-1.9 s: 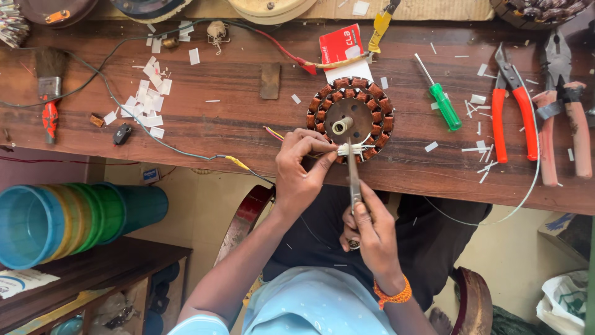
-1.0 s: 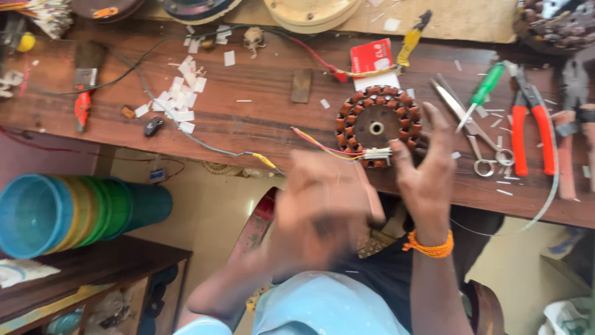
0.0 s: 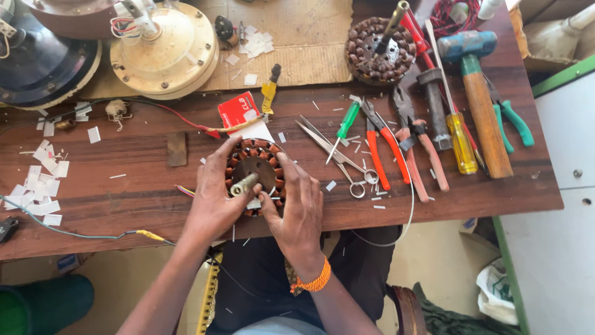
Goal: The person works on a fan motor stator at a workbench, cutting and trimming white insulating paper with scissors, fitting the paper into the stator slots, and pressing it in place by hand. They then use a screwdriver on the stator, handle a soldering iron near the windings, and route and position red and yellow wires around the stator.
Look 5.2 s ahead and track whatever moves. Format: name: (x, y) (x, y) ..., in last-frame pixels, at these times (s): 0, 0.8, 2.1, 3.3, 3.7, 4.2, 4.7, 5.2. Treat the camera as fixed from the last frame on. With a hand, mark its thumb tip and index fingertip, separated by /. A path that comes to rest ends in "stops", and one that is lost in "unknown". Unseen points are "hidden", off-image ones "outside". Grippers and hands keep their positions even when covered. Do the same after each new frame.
copper-wound fan stator with coloured leads: (255, 177) (263, 174) (242, 178) stops
short black wire: hidden hidden hidden hidden (250, 224) (259, 237) (295, 222) (306, 247)
left hand: (256, 188)/(234, 135) (203, 231)/(199, 225) (177, 202)/(172, 202) (139, 123)/(131, 116) (249, 203)/(254, 189) (209, 185)/(219, 183) (236, 221)/(253, 214) (267, 261)/(264, 250)
right hand: (260, 193)/(284, 153) (290, 191)/(316, 151) (330, 190)/(323, 183) (317, 215)/(308, 207) (247, 230)/(246, 215) (275, 244)/(270, 245) (315, 257)/(309, 233) (299, 239)/(297, 235)

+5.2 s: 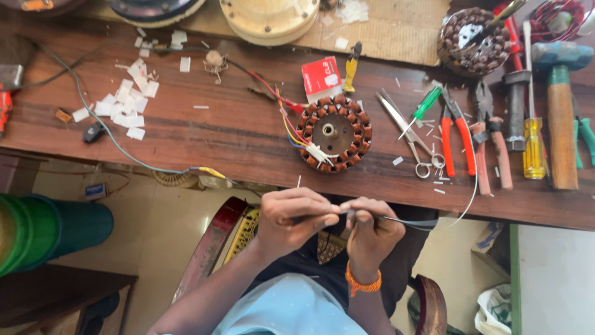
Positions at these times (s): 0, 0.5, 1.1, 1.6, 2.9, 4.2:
short black wire: (370, 215) (376, 205) (357, 205) (398, 183) (420, 175) (428, 185)
left hand: (333, 219)/(333, 209) (326, 234)/(328, 223) (311, 183)/(306, 185) (345, 175)/(339, 175) (332, 118)/(341, 95) (342, 132)/(368, 96)
right hand: (360, 208)/(355, 205) (369, 211)/(349, 206) (365, 203)/(362, 195) (391, 174)/(386, 173) (409, 166)/(403, 164) (416, 175)/(412, 172)

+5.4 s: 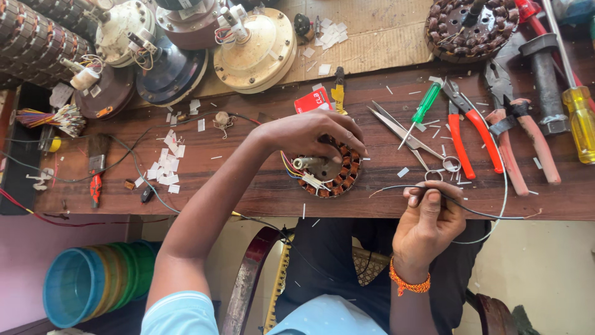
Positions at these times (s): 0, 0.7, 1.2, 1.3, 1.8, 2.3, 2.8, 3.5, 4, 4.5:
green-handled screwdriver: (421, 112) (421, 112) (421, 112) (421, 112) (421, 112) (421, 112) (421, 116) (388, 160) (401, 156) (397, 155)
short black wire: (452, 197) (448, 199) (452, 201) (453, 203) (451, 192) (488, 146) (414, 73) stops
left hand: (337, 165)/(368, 153) (339, 162)/(358, 152) (285, 169)/(283, 143) (309, 185)/(298, 150) (351, 172)/(351, 147) (310, 176)/(317, 154) (322, 178)/(320, 138) (340, 178)/(338, 152) stops
right hand: (434, 193)/(430, 186) (436, 194)/(432, 187) (440, 197)/(431, 191) (441, 195)/(434, 188) (446, 186)/(440, 182) (465, 144)/(474, 143) (437, 115)/(427, 104) (397, 160)/(404, 146) (408, 152)/(418, 144) (406, 153)/(415, 144)

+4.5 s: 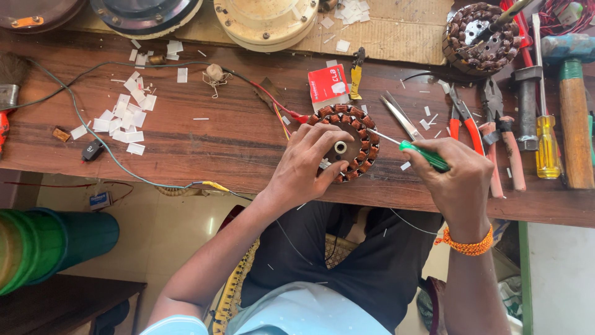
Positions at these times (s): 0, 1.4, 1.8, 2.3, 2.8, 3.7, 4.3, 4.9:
green-handled screwdriver: (411, 149) (409, 148) (413, 148) (408, 151) (409, 149) (410, 153) (387, 172) (427, 153)
left hand: (344, 165)/(349, 137) (345, 167)/(347, 138) (342, 166)/(344, 137) (342, 164)/(343, 136) (342, 165)/(345, 137) (342, 165)/(343, 136) (344, 166)/(345, 137) (345, 163)/(361, 133)
right hand: (410, 148)/(419, 141) (405, 147)/(416, 142) (413, 146)/(414, 147) (402, 148)/(412, 147) (406, 145)/(411, 143) (406, 152)/(411, 149) (396, 168)/(401, 163) (424, 152)/(432, 150)

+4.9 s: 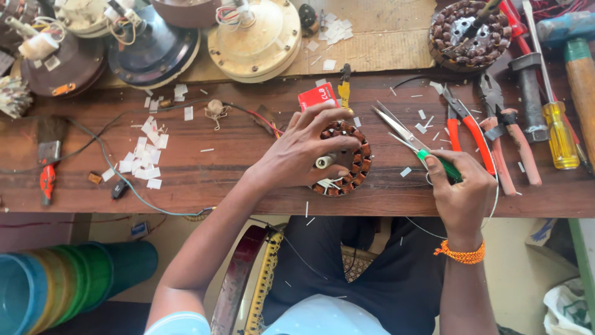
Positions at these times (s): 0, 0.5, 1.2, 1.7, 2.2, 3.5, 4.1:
green-handled screwdriver: (429, 157) (425, 161) (400, 167) stops
short black wire: (415, 77) (415, 77) (416, 78) (473, 34) hidden (391, 206) (479, 183)
left hand: (346, 176)/(357, 145) (346, 171)/(351, 148) (346, 167)/(355, 154) (352, 167)/(362, 152) (326, 169)/(327, 124) (340, 205)/(341, 197) (314, 171)/(304, 143)
right hand: (427, 155)/(437, 152) (423, 160)/(431, 156) (428, 93)/(423, 85) (481, 47)/(479, 41) (565, 79)/(563, 77) (369, 194)/(374, 193) (466, 172)/(465, 178)

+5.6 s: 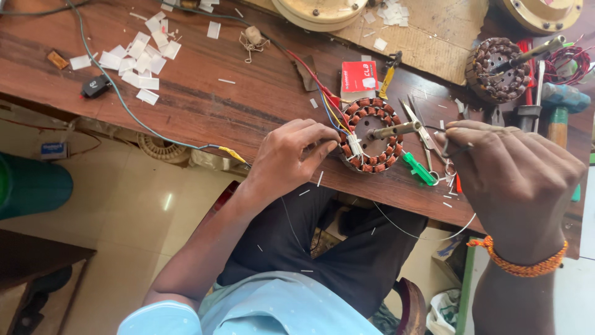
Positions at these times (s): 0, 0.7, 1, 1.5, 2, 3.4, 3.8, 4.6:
short black wire: (465, 146) (448, 101) (459, 62) (454, 103) (469, 125) (461, 107) (458, 109) (471, 112)
left hand: (335, 145)/(334, 138) (349, 163)/(350, 156) (343, 157)/(346, 150) (342, 164)/(345, 152) (342, 169)/(346, 158) (346, 177)/(347, 164) (352, 181)/(352, 166) (354, 182)/(354, 168)
right hand: (448, 131)/(461, 134) (428, 109)/(444, 116) (436, 100)/(452, 99) (436, 106)/(446, 105) (439, 128)/(439, 125) (423, 127)/(432, 120) (431, 119)/(440, 116) (429, 122)/(439, 117)

